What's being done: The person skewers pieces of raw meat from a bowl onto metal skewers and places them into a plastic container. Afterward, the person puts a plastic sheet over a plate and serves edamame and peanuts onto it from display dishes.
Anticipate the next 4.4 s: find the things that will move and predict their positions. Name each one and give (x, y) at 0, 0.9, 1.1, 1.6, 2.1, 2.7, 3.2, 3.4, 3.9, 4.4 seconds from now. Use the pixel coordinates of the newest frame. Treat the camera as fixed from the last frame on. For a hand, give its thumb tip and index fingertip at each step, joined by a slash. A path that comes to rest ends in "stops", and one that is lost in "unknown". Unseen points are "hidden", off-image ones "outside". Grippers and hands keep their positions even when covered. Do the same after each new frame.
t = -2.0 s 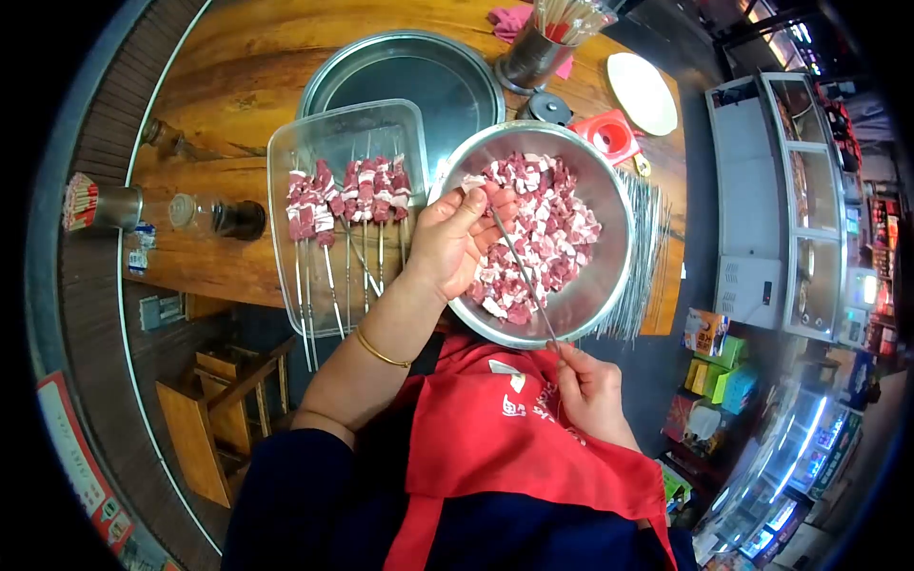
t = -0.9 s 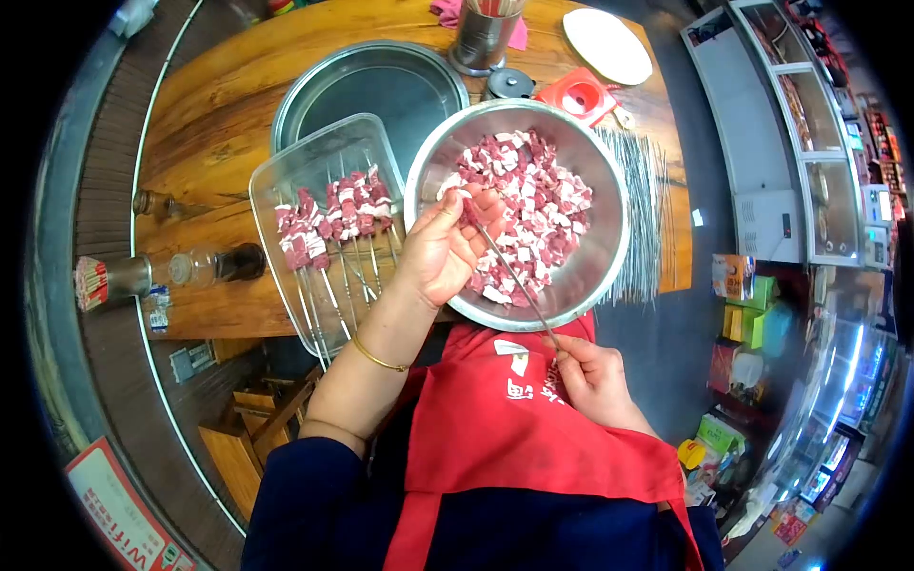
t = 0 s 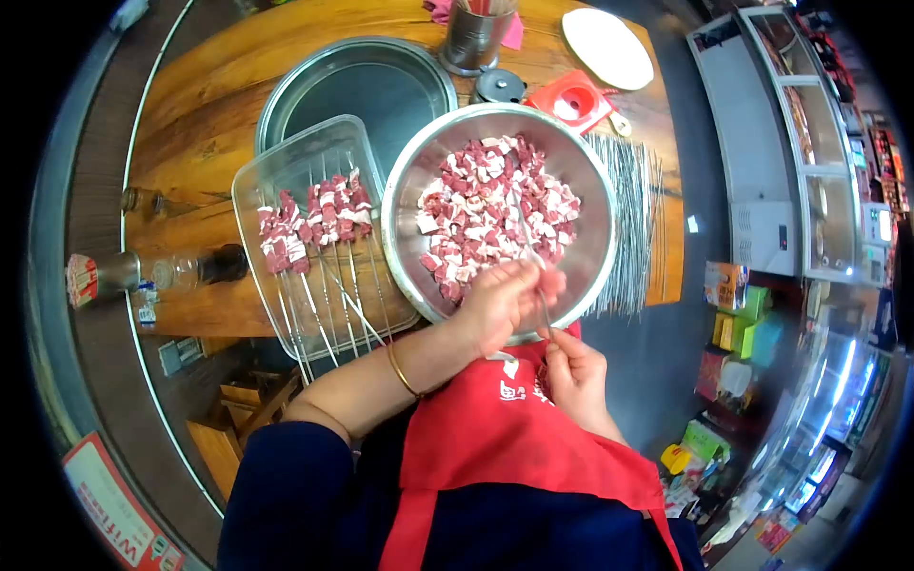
metal skewer: (537, 278) (573, 257) (575, 270) (540, 289) (508, 303) (518, 313) (524, 322) (530, 310) (517, 319) (514, 316)
chunk of raw meat: (538, 277) (580, 292) (582, 313) (557, 341) (533, 347) (539, 358) (535, 354) (541, 345) (534, 350) (530, 348)
chunk of raw meat: hidden hidden hidden (499, 196) (443, 217) (480, 226) (502, 237) (510, 231) (470, 212) (467, 221)
left hand: (531, 264)/(548, 268) (503, 165)/(505, 162) (513, 166)/(516, 168) (501, 194)/(507, 188) (419, 201)/(441, 195) (467, 208)/(478, 206) (491, 225)/(499, 225) (488, 226)/(505, 222) (457, 193)/(477, 194) (451, 199)/(468, 208)
right hand: (548, 349)/(536, 334) (586, 333)/(575, 319) (584, 355)/(577, 339) (570, 378)/(560, 359) (550, 385)/(537, 367) (553, 394)/(545, 370) (545, 391)/(536, 370) (548, 381)/(541, 360) (543, 385)/(537, 362) (538, 384)/(533, 358)

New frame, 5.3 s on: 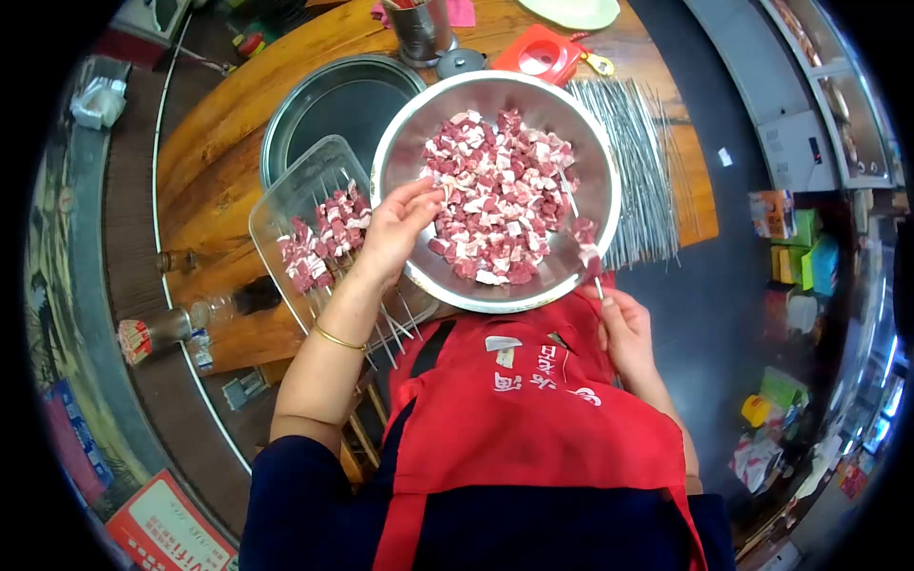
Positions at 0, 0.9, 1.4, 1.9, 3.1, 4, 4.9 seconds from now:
metal skewer: (587, 250) (531, 265) (524, 266) (520, 266) (519, 271) (556, 252) (550, 270)
chunk of raw meat: (591, 261) (555, 309) (551, 307) (550, 304) (545, 306) (566, 271) (555, 284)
chunk of raw meat: (583, 231) (542, 284) (536, 283) (533, 281) (530, 284) (557, 247) (550, 261)
chunk of raw meat: hidden (473, 187) (470, 185) (465, 189) (467, 198) (547, 219) (542, 234)
left hand: (435, 203)/(432, 182) (457, 183)/(478, 176) (454, 186)/(470, 175) (448, 189)/(460, 178) (472, 197)/(475, 194) (521, 200)/(552, 210) (533, 230)/(543, 230)
right hand: (602, 301)/(588, 293) (579, 347)/(567, 334) (578, 343)/(564, 328) (577, 340)/(562, 325) (573, 343)/(560, 325) (579, 314)/(563, 301) (573, 322)/(556, 313)

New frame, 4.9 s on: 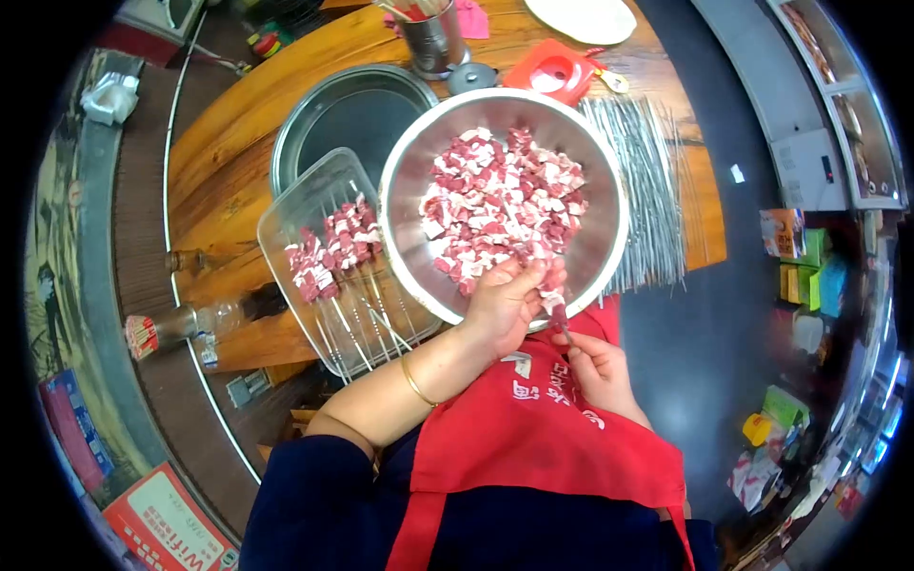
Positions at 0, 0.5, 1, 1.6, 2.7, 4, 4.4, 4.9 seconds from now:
metal skewer: (553, 297) (605, 279) (589, 285) (526, 278) (345, 288) hidden hidden hidden
chunk of raw meat: (557, 311) (610, 307) (594, 308) (538, 295) hidden hidden hidden hidden
chunk of raw meat: (553, 288) (607, 277) (590, 282) (527, 278) hidden hidden hidden hidden
chunk of raw meat: (546, 263) (602, 249) (586, 262) (517, 262) hidden hidden hidden hidden
left hand: (537, 258)/(547, 258) (485, 256)/(486, 246) (484, 256)/(474, 249) (528, 285)/(537, 275) (306, 359)/(306, 348) (449, 256)/(447, 243) (459, 256)/(460, 244) (476, 258)/(475, 247)
right hand: (572, 350)/(556, 340) (615, 350)/(601, 340) (599, 357)/(588, 340) (547, 336)/(548, 310) (349, 308)/(350, 282) (623, 221)/(625, 222) (626, 221)/(631, 218) (632, 202)/(637, 207)

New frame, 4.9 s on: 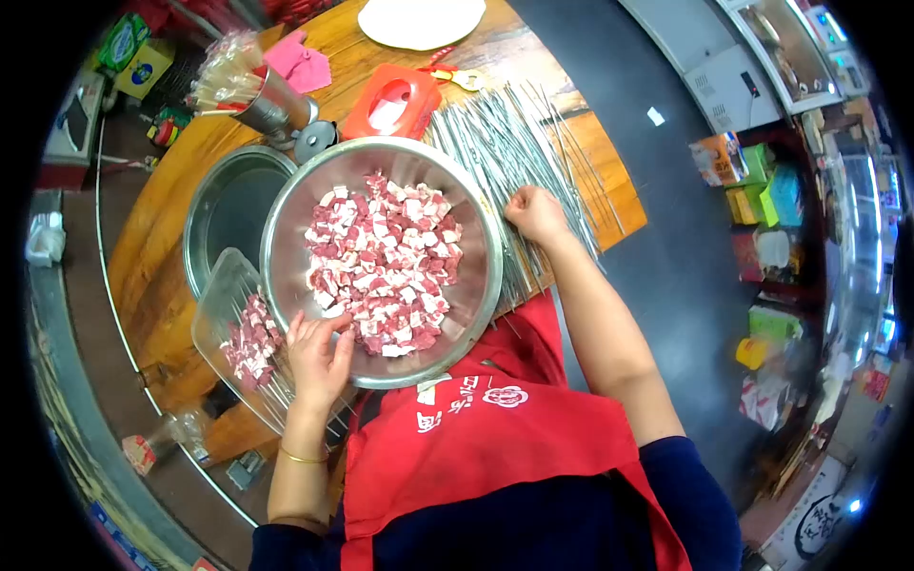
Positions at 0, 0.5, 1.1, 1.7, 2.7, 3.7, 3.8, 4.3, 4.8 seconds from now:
metal skewer: hidden hidden hidden hidden (573, 159) (499, 267) (494, 274) (463, 273) (385, 328)
chunk of raw meat: hidden hidden hidden hidden hidden hidden hidden (355, 198) (315, 278)
left hand: (349, 332)/(346, 322) (345, 344)/(342, 335) (347, 342)/(345, 332) (357, 332)/(354, 322) (360, 325)/(357, 317) (353, 230)/(356, 227) (349, 214)/(354, 206) (347, 198)/(352, 200) (295, 273)/(314, 262)
right hand: (513, 206)/(521, 208) (522, 210)/(522, 215) (540, 215)/(538, 212) (588, 178)/(588, 175) (574, 179)/(578, 183) (526, 323)/(514, 317) (525, 332)/(513, 325) (509, 337)/(493, 330) (445, 375)/(431, 361)

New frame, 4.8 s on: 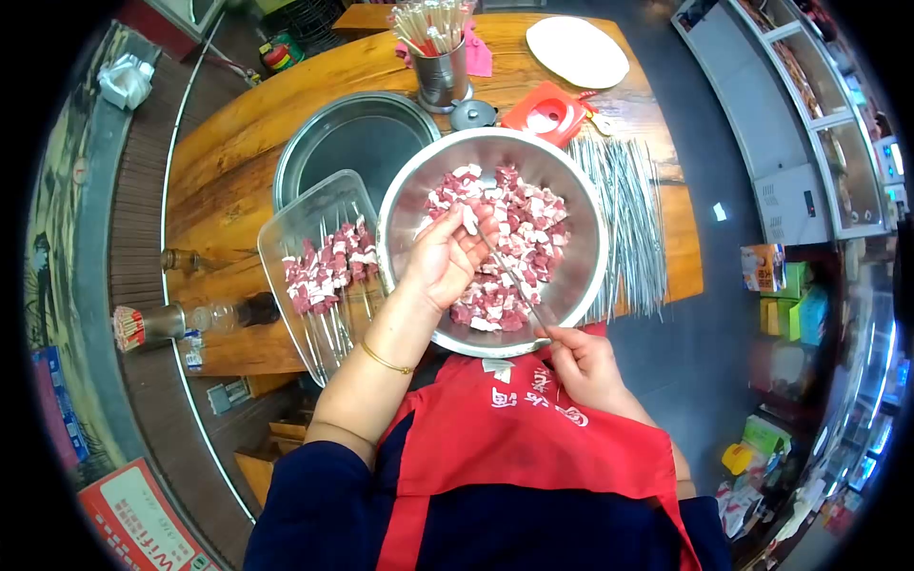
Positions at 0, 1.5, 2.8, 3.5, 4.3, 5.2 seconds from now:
metal skewer: (517, 285) (584, 285) (525, 291) (525, 286) (519, 290) (506, 291)
chunk of raw meat: (470, 218) (589, 307) (540, 308) (538, 307) (536, 311) (523, 316)
chunk of raw meat: hidden hidden (477, 214) (481, 207) (476, 205) (460, 220)
left hand: (453, 206)/(474, 205) (466, 196)/(473, 191) (455, 200)/(478, 198) (469, 202)/(485, 186) (464, 200)/(476, 203) (444, 218)/(457, 209)
right hand: (558, 342)/(547, 327) (593, 341)/(582, 334) (564, 348)/(555, 332) (564, 350)/(554, 333) (555, 355)/(545, 335) (551, 360)/(540, 340)

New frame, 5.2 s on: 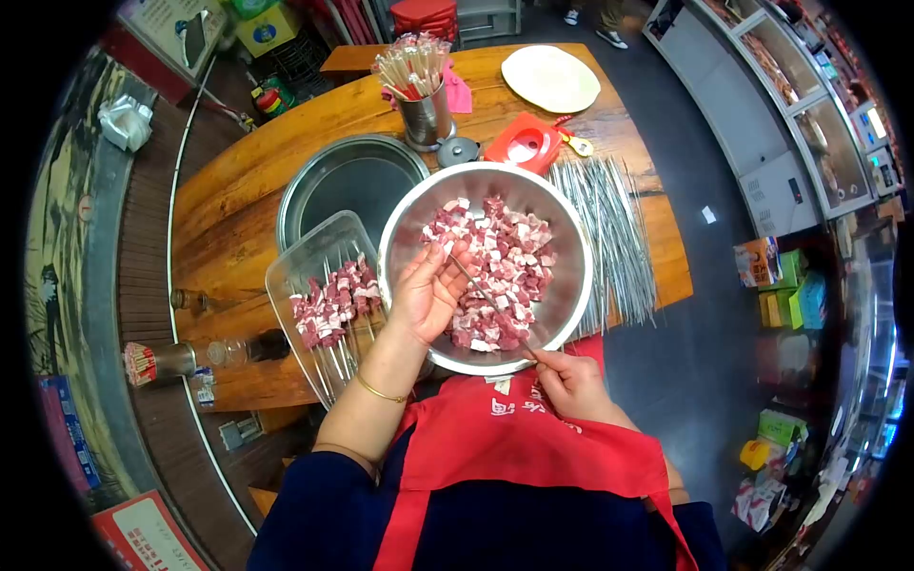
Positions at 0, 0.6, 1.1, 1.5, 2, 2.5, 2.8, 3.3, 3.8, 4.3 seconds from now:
metal skewer: (497, 308) (494, 316) (536, 306) (551, 298) (513, 300) (521, 266) hidden hidden hidden hidden
chunk of raw meat: (514, 330) (515, 336) (547, 320) (563, 322) (532, 328) (541, 282) hidden hidden hidden hidden
chunk of raw meat: (450, 248) (451, 263) (515, 275) (555, 305) (523, 313) hidden hidden hidden hidden hidden
left hand: (435, 247)/(447, 238) (438, 257)/(451, 249) (500, 279)/(505, 273) (451, 223)/(452, 222) (454, 240)/(455, 235) (445, 253)/(417, 210) (458, 273)/(423, 226) (483, 295)/(430, 275) (757, 255)/(740, 239) (698, 146)/(703, 144)
right hand: (544, 368)/(531, 350) (544, 368)/(533, 351) (559, 350)/(549, 339) (575, 350)/(567, 338) (550, 355)/(540, 342) (556, 316)/(558, 294) (540, 319)/(552, 281) (649, 348)/(665, 316) (774, 355)/(785, 340) (778, 251)/(774, 239)

